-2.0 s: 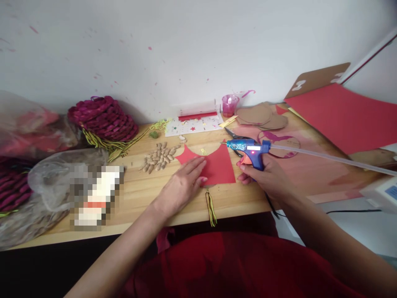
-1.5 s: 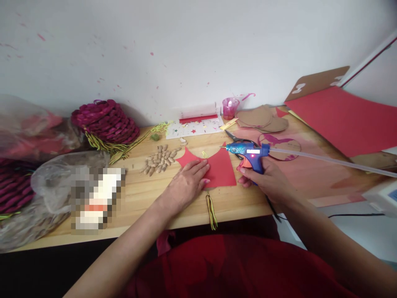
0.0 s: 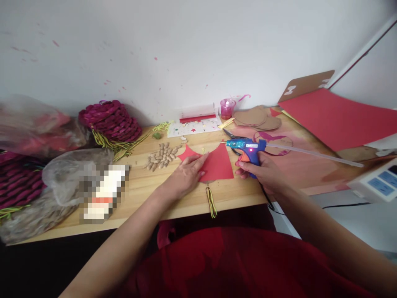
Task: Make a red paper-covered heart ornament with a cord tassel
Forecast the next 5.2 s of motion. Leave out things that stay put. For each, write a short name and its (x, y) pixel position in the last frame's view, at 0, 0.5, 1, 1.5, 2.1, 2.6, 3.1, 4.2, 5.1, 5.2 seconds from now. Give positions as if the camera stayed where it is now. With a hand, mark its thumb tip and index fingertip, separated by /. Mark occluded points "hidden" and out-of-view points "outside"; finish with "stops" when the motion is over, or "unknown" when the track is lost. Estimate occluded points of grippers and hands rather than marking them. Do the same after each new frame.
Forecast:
blue hot glue gun: (249, 147) (245, 155) (244, 159) (243, 155) (246, 147) (240, 161) (231, 158) (227, 157) stops
red paper piece with curved cutouts: (208, 166) (210, 167) (207, 169) (205, 166) (206, 158) (205, 153) stops
left hand: (204, 171)/(209, 154) (208, 177)/(209, 156) (194, 181)/(213, 160) (200, 182)/(208, 165) (196, 165)/(199, 166) (196, 153)/(196, 155) (196, 152)/(197, 154) (196, 152)/(197, 156) stops
right hand: (236, 162)/(240, 162) (232, 173)/(235, 168) (231, 176)/(234, 176) (227, 173)/(229, 166) (229, 165)/(230, 159) (234, 175)/(243, 179) (228, 168)/(240, 174) (225, 166)/(234, 171) (225, 168)/(233, 172) (225, 169)/(233, 174)

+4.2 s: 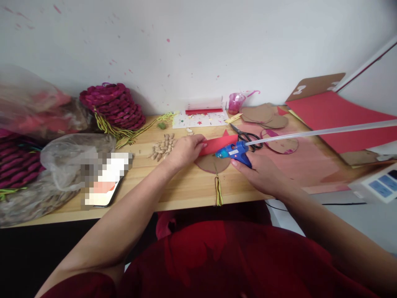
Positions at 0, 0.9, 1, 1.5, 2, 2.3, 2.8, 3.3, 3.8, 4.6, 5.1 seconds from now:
blue hot glue gun: (236, 151) (236, 153) (237, 153) (237, 156) (240, 161) (243, 167) (244, 172) (244, 175) (262, 168) (261, 146) (317, 153)
red paper piece with curved cutouts: (212, 147) (212, 148) (213, 148) (213, 150) (214, 152) (214, 154) (213, 155) (214, 157) stops
left hand: (204, 144)/(204, 148) (204, 146)/(205, 150) (204, 147)/(206, 151) (204, 152)/(206, 155) (205, 161)/(213, 159) (207, 167)/(215, 165) (209, 168)/(215, 167) (209, 173)/(214, 169) (207, 159)/(215, 155) (210, 171)/(219, 159) (207, 175)/(220, 167)
right hand: (234, 160)/(243, 166) (234, 162)/(241, 167) (234, 163)/(241, 168) (236, 166)/(243, 171) (238, 170)/(248, 177) (240, 175)/(248, 182) (241, 181)/(250, 188) (242, 183)/(252, 192) (255, 177)/(263, 188) (258, 149)/(247, 159) (311, 158)/(296, 168)

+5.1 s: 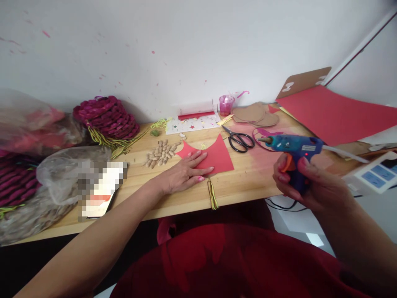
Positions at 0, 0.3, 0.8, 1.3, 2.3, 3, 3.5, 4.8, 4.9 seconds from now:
blue hot glue gun: (300, 149) (344, 139) (332, 144) (295, 149) (265, 151) (253, 140) (251, 140) (229, 143) (230, 143)
left hand: (200, 178)/(213, 169) (203, 182)/(213, 173) (209, 161)/(214, 150) (212, 167)/(214, 153) (210, 168)/(206, 140) (207, 170)/(210, 156) (203, 167)/(207, 150) (205, 171)/(209, 155) (207, 175)/(214, 158)
right hand: (294, 154)/(283, 165) (334, 148)/(315, 163) (334, 159)/(306, 166) (290, 160)/(276, 166) (256, 161)/(255, 163) (244, 145)/(244, 145) (242, 145)/(242, 146) (224, 149)/(225, 146) (224, 149)/(224, 144)

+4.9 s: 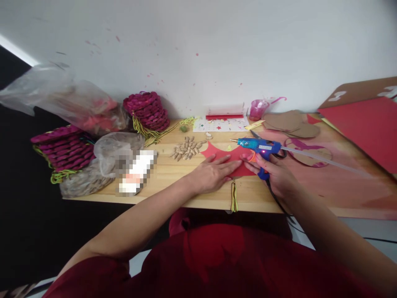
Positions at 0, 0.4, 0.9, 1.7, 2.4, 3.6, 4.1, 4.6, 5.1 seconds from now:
blue hot glue gun: (262, 149) (261, 148) (263, 147) (265, 147) (284, 145) (276, 140) (268, 150) (260, 149) (258, 149)
red paper piece with curved cutouts: (231, 164) (231, 164) (231, 164) (231, 164) (231, 164) (229, 165) (222, 164) stops
left hand: (230, 178)/(240, 161) (234, 174)/(235, 152) (233, 180)/(239, 165) (218, 159)/(213, 152) (215, 144)/(211, 145) (227, 158)/(241, 153) (219, 159)/(225, 160) stops
right hand: (255, 154)/(254, 149) (255, 154)/(255, 152) (256, 154)/(256, 153) (258, 153)/(256, 154) (274, 148)/(271, 146) (267, 144)/(256, 146) (262, 156)/(264, 165) (256, 156)/(264, 166) (255, 155)/(261, 163)

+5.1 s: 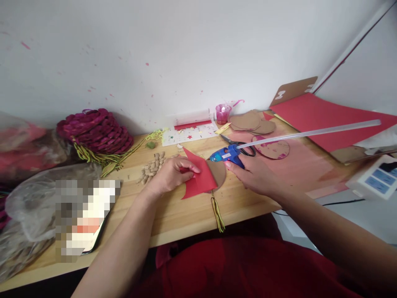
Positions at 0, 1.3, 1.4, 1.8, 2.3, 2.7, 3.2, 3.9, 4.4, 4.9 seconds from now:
blue hot glue gun: (230, 155) (227, 155) (227, 155) (229, 156) (228, 155) (227, 154) (231, 159) (235, 167) (241, 177) (243, 182)

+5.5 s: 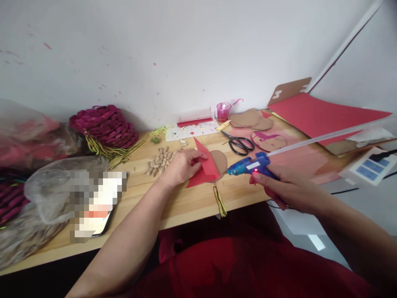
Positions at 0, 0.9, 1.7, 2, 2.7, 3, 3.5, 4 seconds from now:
blue hot glue gun: (256, 166) (264, 157) (263, 158) stops
left hand: (199, 164)/(208, 156) (212, 169)/(213, 163) (222, 187)/(214, 161) (213, 171)/(215, 158) (221, 182)/(219, 159) (220, 189)/(224, 165) (206, 154)/(211, 152) (211, 156)/(210, 156)
right hand: (252, 172)/(260, 184) (259, 162)/(251, 167) (259, 164)/(250, 169) (259, 164)/(251, 172) (259, 164)/(249, 168) (259, 164)/(250, 169) (258, 165)/(250, 170) (259, 165)/(251, 173)

